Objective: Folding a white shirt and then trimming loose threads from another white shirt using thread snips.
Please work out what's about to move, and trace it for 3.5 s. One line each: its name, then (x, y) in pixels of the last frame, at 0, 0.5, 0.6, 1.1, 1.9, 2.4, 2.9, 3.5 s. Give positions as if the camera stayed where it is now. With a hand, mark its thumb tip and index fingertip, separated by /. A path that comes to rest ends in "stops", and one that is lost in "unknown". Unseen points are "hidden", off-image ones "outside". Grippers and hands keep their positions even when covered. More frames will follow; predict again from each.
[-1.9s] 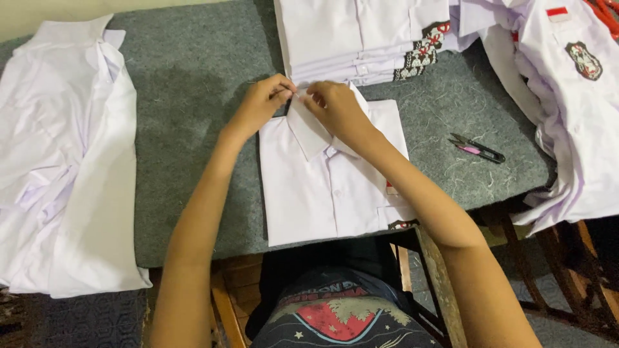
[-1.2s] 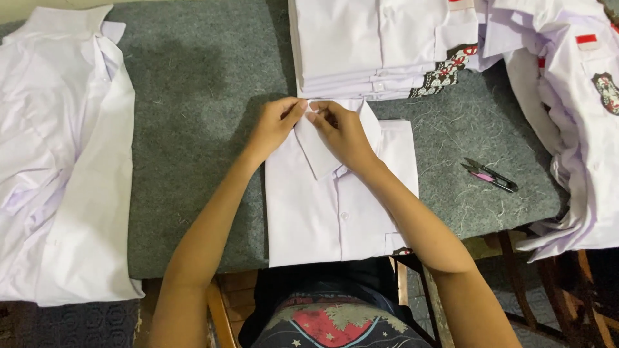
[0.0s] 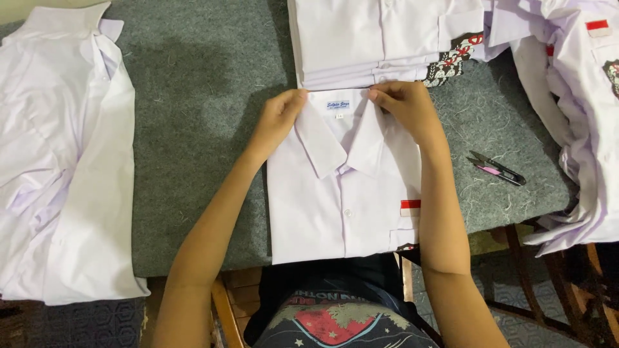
left hand: (301, 94)/(310, 98) (310, 96)/(310, 92) (319, 111)/(311, 94) (338, 175)/(327, 136) (283, 213)/(283, 190) (284, 236)/(295, 218) (275, 219)/(267, 221) (240, 175)/(239, 172)
right hand: (368, 96)/(370, 94) (367, 95)/(371, 90) (377, 92)/(378, 85) (370, 202)/(367, 169) (427, 179)/(422, 171) (419, 174)/(417, 164) (421, 172)/(417, 165) (421, 150)/(423, 144)

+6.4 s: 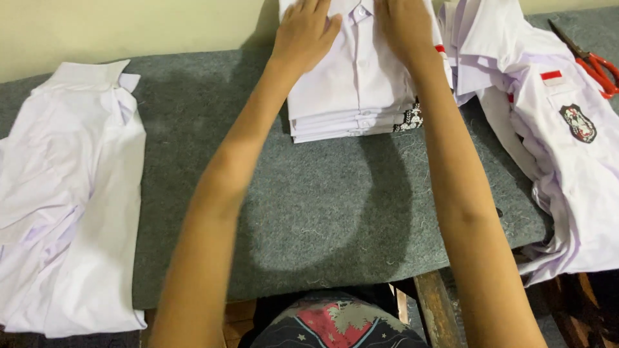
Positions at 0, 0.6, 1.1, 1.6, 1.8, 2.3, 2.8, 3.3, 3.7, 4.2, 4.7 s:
loose white shirt with pocket badge: (70, 198) (70, 198) (70, 198) (70, 198) (72, 204) (150, 234) (277, 235) (329, 241) (325, 248) (326, 244) (323, 219)
right hand: outside (320, 212)/(313, 189) (280, 205)/(276, 185) (130, 213)/(128, 186) (114, 205)/(116, 180) (130, 160)/(177, 146) (286, 164)/(294, 146) (318, 221)/(309, 206) (320, 226)/(308, 219) (330, 205)/(342, 196) (418, 153)/(428, 147)

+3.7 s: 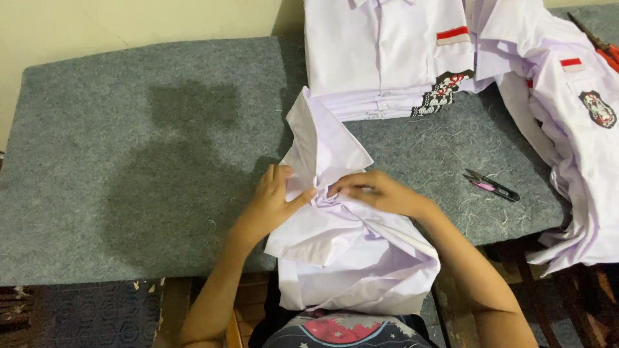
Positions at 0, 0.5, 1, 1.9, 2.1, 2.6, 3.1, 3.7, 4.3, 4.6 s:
loose white shirt with pocket badge: (343, 222) (344, 222) (345, 189) (322, 210) (323, 211) (332, 208) (344, 195) (335, 196) (338, 195) (332, 200)
left hand: (313, 195)/(293, 178) (304, 192)/(294, 167) (187, 169)/(196, 165) (178, 202)/(180, 191) (202, 180)/(208, 169) (344, 168)/(367, 119) (297, 107)/(287, 113) (247, 99)/(244, 108) (250, 105)/(247, 114) (247, 140)/(258, 124)
right hand: (342, 196)/(330, 190) (348, 184)/(360, 177) (442, 121)/(452, 116) (377, 183)/(365, 167) (381, 208)/(360, 192) (460, 137)/(449, 142) (546, 121)/(549, 124) (463, 159)/(492, 127) (505, 139)/(543, 100) (503, 144)/(498, 132)

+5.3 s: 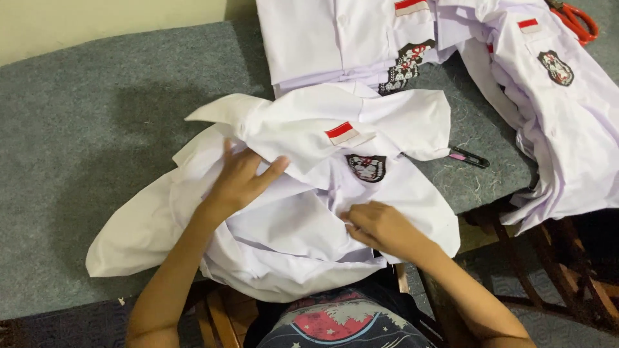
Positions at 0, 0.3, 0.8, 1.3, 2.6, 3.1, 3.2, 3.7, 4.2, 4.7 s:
loose white shirt with pocket badge: (305, 193) (302, 187) (290, 190) (284, 187) (284, 189) (284, 185) (285, 184) (287, 186) (286, 184) (281, 187)
left hand: (283, 161)/(278, 142) (242, 103)/(243, 108) (237, 122)/(242, 112) (218, 125)/(225, 117) (219, 121)/(227, 110) (242, 142)/(242, 119) (244, 143)/(247, 122) (247, 147)/(249, 133) (249, 149)/(232, 156) (251, 153)/(254, 138)
right hand: (346, 227)/(352, 226) (327, 255)/(332, 258) (364, 146)/(361, 138) (355, 117)/(351, 119) (443, 56)/(433, 58) (377, 118)/(374, 111) (387, 111)/(381, 106) (393, 103)/(387, 99) (346, 111)/(335, 102) (317, 114)/(319, 114)

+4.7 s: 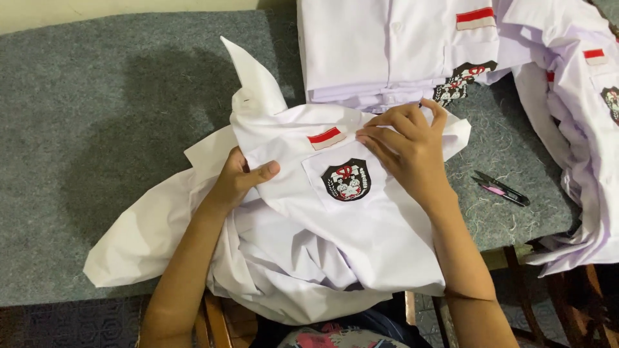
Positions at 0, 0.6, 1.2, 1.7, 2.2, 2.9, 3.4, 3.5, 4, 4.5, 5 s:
loose white shirt with pocket badge: (308, 210) (308, 211) (309, 213) (310, 212) (309, 211) (319, 202) (313, 205) (313, 206) (317, 207) (317, 208) (307, 205)
left hand: (277, 166)/(282, 150) (281, 162)/(284, 144) (280, 149)/(277, 143) (280, 152)/(273, 135) (265, 146)/(268, 131) (275, 170)/(284, 151) (284, 163)/(291, 177) (284, 165)/(290, 179) (288, 163)/(290, 172) (274, 183)/(255, 187) (423, 234)/(434, 228)
right hand: (359, 135)/(361, 135) (356, 156)/(357, 153) (371, 145)/(371, 130) (370, 150)/(366, 145) (366, 149)/(362, 141) (399, 114)/(391, 116) (420, 107)/(413, 111) (445, 106)/(427, 110) (384, 134)/(384, 131) (440, 140)/(441, 136) (490, 193)/(505, 177)

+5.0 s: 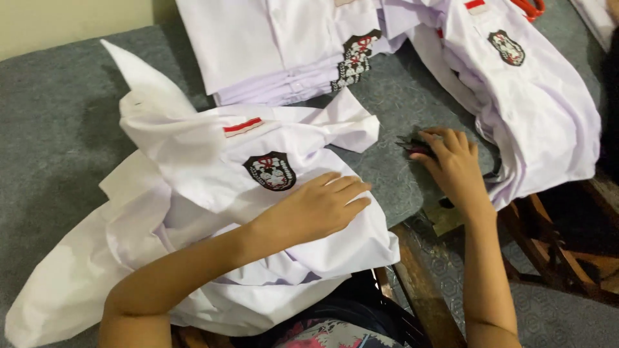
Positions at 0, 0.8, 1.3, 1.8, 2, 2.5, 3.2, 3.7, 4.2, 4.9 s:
loose white shirt with pocket badge: (232, 213) (231, 215) (224, 202) stops
black and pink thread snips: (426, 151) (320, 122) (301, 116) (324, 133) (341, 122) (335, 93) (298, 120) stops
left hand: (352, 210)/(360, 202) (272, 137)/(270, 132) (257, 123)/(243, 137) (262, 121)/(239, 140) (263, 122)/(242, 143) (265, 121)/(254, 144) stops
right hand: (410, 155)/(420, 137) (324, 136)/(316, 109) (311, 126)/(298, 105) (331, 132)/(302, 129) (345, 119)/(317, 116) (323, 111)/(324, 78) (300, 138)/(290, 113) stops

